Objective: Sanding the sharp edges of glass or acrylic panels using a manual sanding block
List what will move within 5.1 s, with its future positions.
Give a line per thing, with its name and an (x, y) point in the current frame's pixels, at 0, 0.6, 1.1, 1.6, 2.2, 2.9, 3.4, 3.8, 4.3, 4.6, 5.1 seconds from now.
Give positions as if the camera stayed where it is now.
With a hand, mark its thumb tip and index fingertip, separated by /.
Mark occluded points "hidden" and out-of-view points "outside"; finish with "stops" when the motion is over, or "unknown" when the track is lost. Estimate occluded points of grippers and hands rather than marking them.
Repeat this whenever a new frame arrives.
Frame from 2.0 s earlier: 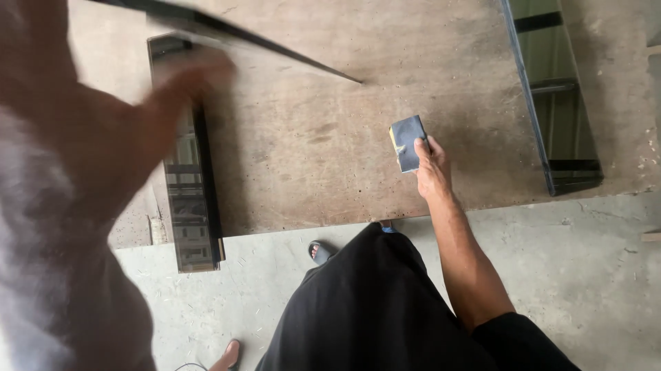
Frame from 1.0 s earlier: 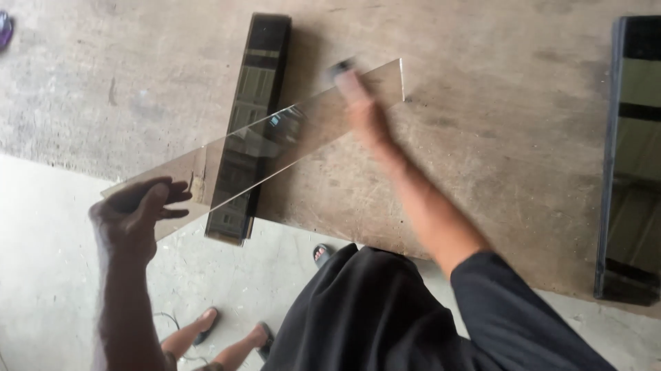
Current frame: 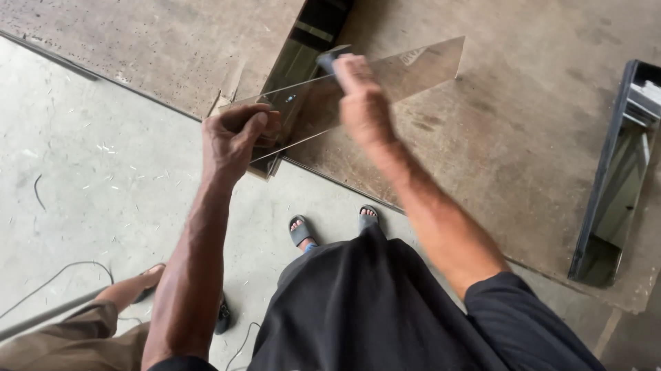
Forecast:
sanding block: (334, 59) (256, 125) (337, 103) (429, 78) (461, 68) (461, 160) (465, 156) (468, 157) (477, 44) (271, 17) (405, 38)
tinted glass strip: (346, 95) (365, 97) (372, 106) (384, 103) (391, 102) (346, 61) outside outside (386, 69) (389, 72) (365, 81)
left hand: (272, 114)/(276, 110) (274, 140)/(273, 144) (283, 143)/(288, 133) (308, 138)/(314, 120) (317, 141)/(320, 120) (220, 80)/(231, 77) outside outside (320, 46)/(327, 46) (302, 58)/(299, 74) (296, 69)/(295, 66)
right hand: (354, 89)/(334, 57) (296, 151)/(258, 124) (368, 129)/(338, 103) (447, 107)/(443, 78) (476, 87)/(469, 64) (467, 168)/(467, 153) (471, 166)/(469, 153) (471, 162)/(474, 151) (484, 68)/(492, 39) (290, 68)/(284, 25) (419, 51)/(404, 43)

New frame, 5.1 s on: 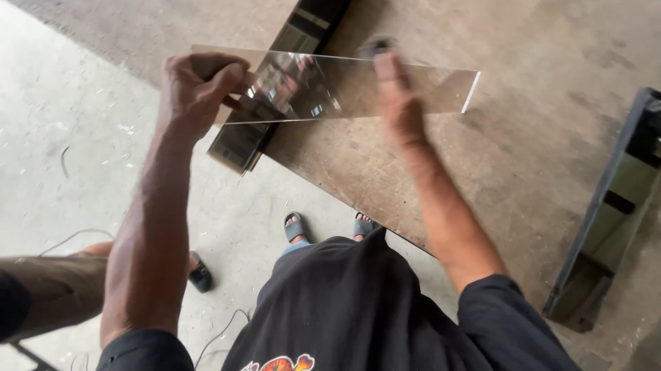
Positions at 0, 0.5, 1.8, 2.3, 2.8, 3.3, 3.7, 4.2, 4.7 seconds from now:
sanding block: (378, 48) (356, 79) (501, 184) (504, 240) (505, 277) (506, 315) (483, 358) (499, 301) (437, 205)
tinted glass strip: (336, 88) (346, 103) (349, 118) (482, 107) (564, 148) (572, 201) (611, 217) stops
left hand: (243, 69)/(247, 66) (253, 101)/(256, 97) (258, 116)/(269, 117) (411, 145)/(418, 139) (529, 175)/(529, 170) (547, 254)/(549, 257) (561, 305)/(563, 333) (403, 206)/(404, 224) (242, 154)/(226, 182)
right hand: (388, 63)/(380, 53) (385, 105)/(361, 77) (509, 192)/(509, 180) (513, 245)/(516, 229) (514, 284)/(517, 267) (517, 318)/(514, 301) (496, 363)/(492, 349) (501, 306)/(498, 293) (438, 207)/(441, 201)

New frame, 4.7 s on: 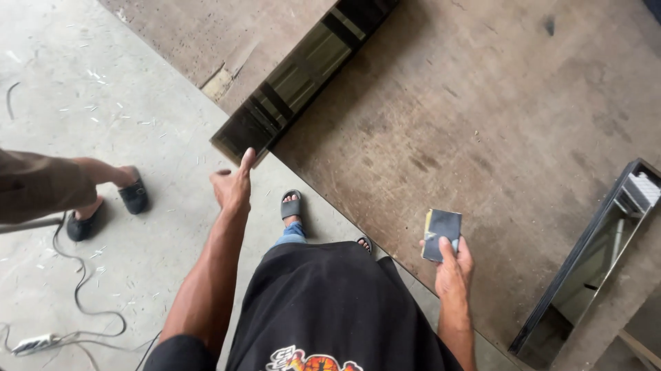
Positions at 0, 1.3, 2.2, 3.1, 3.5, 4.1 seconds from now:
sanding block: (442, 235) (475, 217) (506, 132) (464, 117) (391, 87) (342, 98)
tinted glass strip: (305, 72) (335, 113) (399, 132) (397, 139) (416, 143) (428, 154)
left hand: (255, 150)/(228, 175) (230, 117)/(239, 120) (374, 104)/(358, 105) (329, 113)/(339, 108) (325, 113)/(333, 108) (321, 118)/(328, 113)
right hand: (443, 238)/(445, 232) (483, 224)/(478, 236) (520, 147)/(502, 129) (451, 153)/(467, 121) (390, 122)/(391, 90) (354, 142)/(346, 97)

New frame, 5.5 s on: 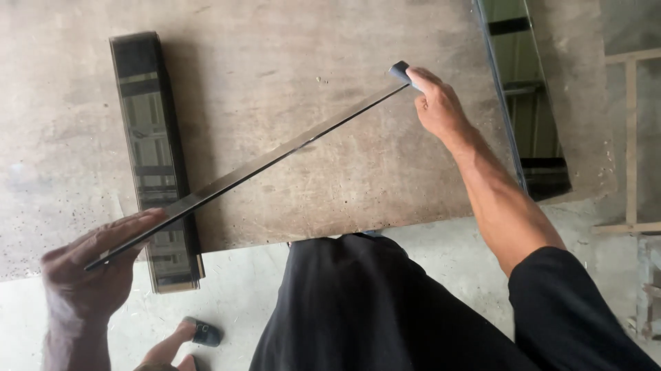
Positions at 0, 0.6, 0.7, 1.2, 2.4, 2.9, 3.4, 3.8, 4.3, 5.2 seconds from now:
sanding block: (402, 72) (189, 184) (269, 141) (144, 222) (414, 146) (410, 139) (309, 92) (318, 80) (141, 175) (151, 193)
tinted glass strip: (268, 160) (265, 162) (245, 176) (241, 181) hidden (305, 105) (197, 214) (202, 206) (202, 191) (150, 233)
left hand: (150, 235)/(149, 221) (149, 229)/(152, 221) (151, 231)/(154, 223) (156, 238)/(158, 238) unknown
right hand: (427, 94)/(409, 68) (239, 203)/(203, 183) (291, 174)/(254, 149) (209, 234)/(156, 225) (424, 143)/(416, 138) (422, 137)/(423, 130) (325, 120)/(312, 87) (321, 101)/(306, 76) (182, 196)/(151, 180) (186, 216)/(145, 200)

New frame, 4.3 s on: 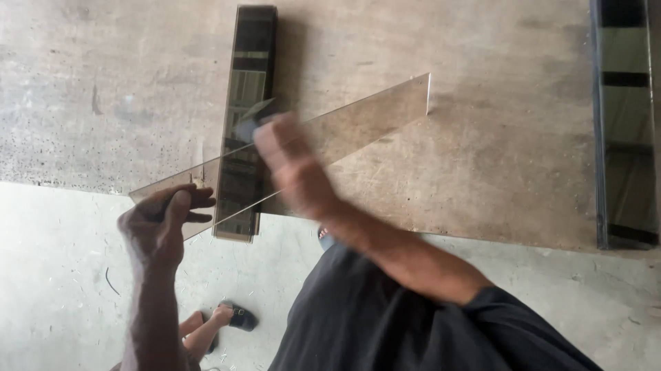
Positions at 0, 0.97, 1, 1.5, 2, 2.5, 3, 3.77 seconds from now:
sanding block: (258, 120) (258, 139) (279, 140) (176, 194) (290, 146) (430, 105) (436, 96) (297, 106)
tinted glass strip: (305, 147) (251, 172) (251, 174) (269, 170) (270, 168) (287, 167) (291, 161) (279, 150)
left hand: (184, 191)/(193, 188) (191, 197)/(197, 192) (192, 200)/(195, 194) (198, 208)/(199, 208) (195, 206)/(194, 196) (184, 197)/(177, 187) (179, 206)/(178, 195) (175, 175)/(181, 173)
right hand: (282, 149)/(266, 126) (279, 168)/(252, 144) (298, 166)/(273, 142) (224, 217)/(181, 197) (328, 172)/(301, 149) (439, 124)/(424, 103) (448, 125)/(438, 98) (336, 108)/(312, 98)

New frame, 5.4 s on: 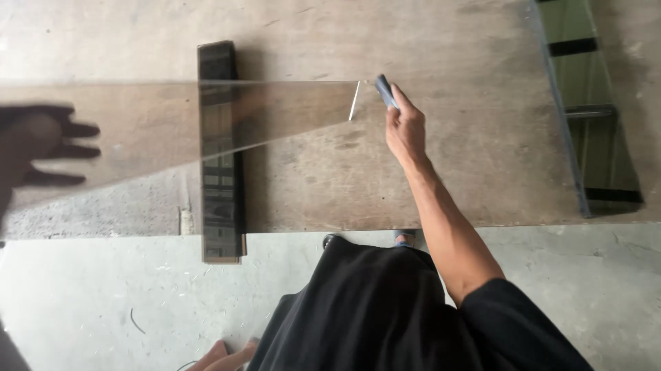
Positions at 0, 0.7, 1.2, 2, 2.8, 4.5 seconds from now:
sanding block: (385, 92) (296, 105) (275, 108) (125, 185) (123, 208) hidden
tinted glass strip: hidden (196, 188) (187, 192) (179, 192) (177, 196) (363, 110)
right hand: (395, 108)/(394, 87) (322, 121)/(315, 87) (282, 147)/(264, 113) (150, 209)/(111, 198) (171, 225)/(123, 208) (418, 156)/(482, 78)

